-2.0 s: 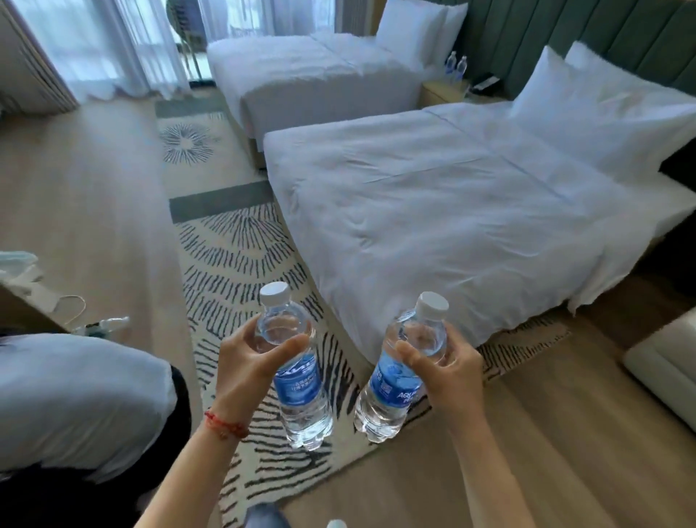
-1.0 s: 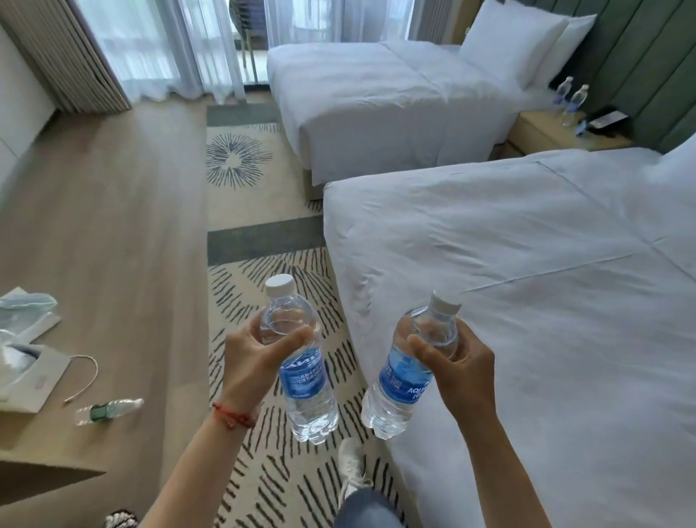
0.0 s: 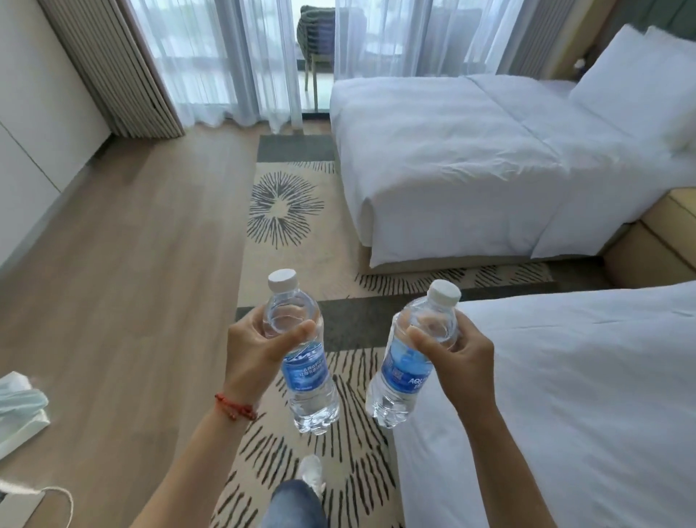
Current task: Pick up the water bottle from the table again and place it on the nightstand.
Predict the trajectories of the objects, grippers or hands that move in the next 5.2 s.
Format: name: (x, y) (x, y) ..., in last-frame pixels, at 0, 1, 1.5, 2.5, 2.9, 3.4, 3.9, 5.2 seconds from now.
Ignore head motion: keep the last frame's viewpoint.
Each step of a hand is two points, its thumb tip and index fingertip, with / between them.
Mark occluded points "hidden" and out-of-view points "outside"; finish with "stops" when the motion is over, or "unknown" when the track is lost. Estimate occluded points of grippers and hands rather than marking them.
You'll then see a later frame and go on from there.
clear water bottle with blue label: (302, 355) (372, 130) (444, 116) (641, 119) (689, 125) outside outside outside
clear water bottle with blue label: (412, 356) (422, 131) (484, 124) (688, 137) outside outside outside outside
left hand: (317, 329)/(305, 309) (384, 106)/(380, 100) (457, 99)/(459, 92) (667, 99)/(666, 104) outside outside outside outside
right hand: (408, 336)/(421, 313) (422, 107)/(430, 108) (488, 100)/(499, 104) outside outside outside outside outside

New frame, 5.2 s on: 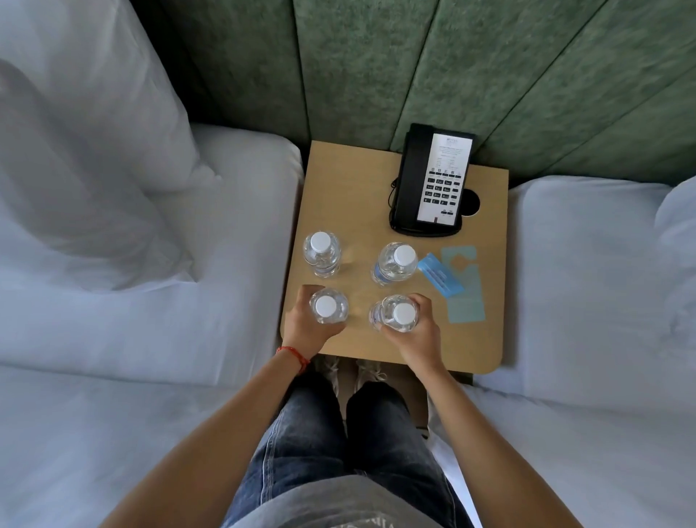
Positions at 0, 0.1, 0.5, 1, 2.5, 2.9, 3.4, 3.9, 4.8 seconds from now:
clear water bottle with blue label: (323, 254) (323, 254) (323, 254) (323, 254) (339, 158) (344, 146) stops
clear water bottle with blue label: (395, 263) (395, 263) (395, 263) (395, 263) (381, 167) (380, 151) stops
left hand: (346, 324)/(324, 293) (347, 324)/(327, 293) (350, 329)/(328, 292) (327, 272)/(318, 257) (347, 146)/(337, 130) (351, 130)/(343, 113) (354, 126)/(349, 110) (353, 133)/(349, 117) (354, 132)/(347, 113)
right hand: (376, 327)/(402, 300) (376, 327)/(402, 300) (377, 331)/(400, 296) (401, 273)/(420, 246) (380, 152)/(388, 142) (377, 130)/(386, 121) (377, 127)/(384, 114) (375, 125)/(386, 116) (376, 131)/(388, 121)

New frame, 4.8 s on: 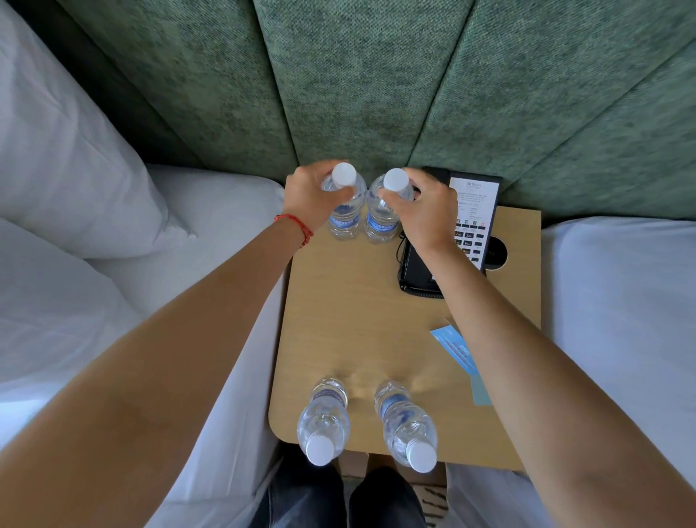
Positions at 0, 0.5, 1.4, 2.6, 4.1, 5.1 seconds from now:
clear water bottle with blue label: (324, 420) (324, 420) (324, 421) (321, 278) (334, 248) (343, 245)
clear water bottle with blue label: (406, 425) (406, 425) (405, 423) (390, 280) (386, 251) (387, 247)
left hand: (351, 190)/(343, 166) (349, 239)/(336, 211) (342, 459)/(336, 411) (325, 275)/(318, 249) (346, 245)/(334, 216) (353, 236)/(344, 217)
right hand: (379, 190)/(395, 174) (390, 231)/(407, 207) (403, 462)/(413, 422) (388, 279)/(398, 261) (385, 249)/(396, 226) (383, 244)/(392, 221)

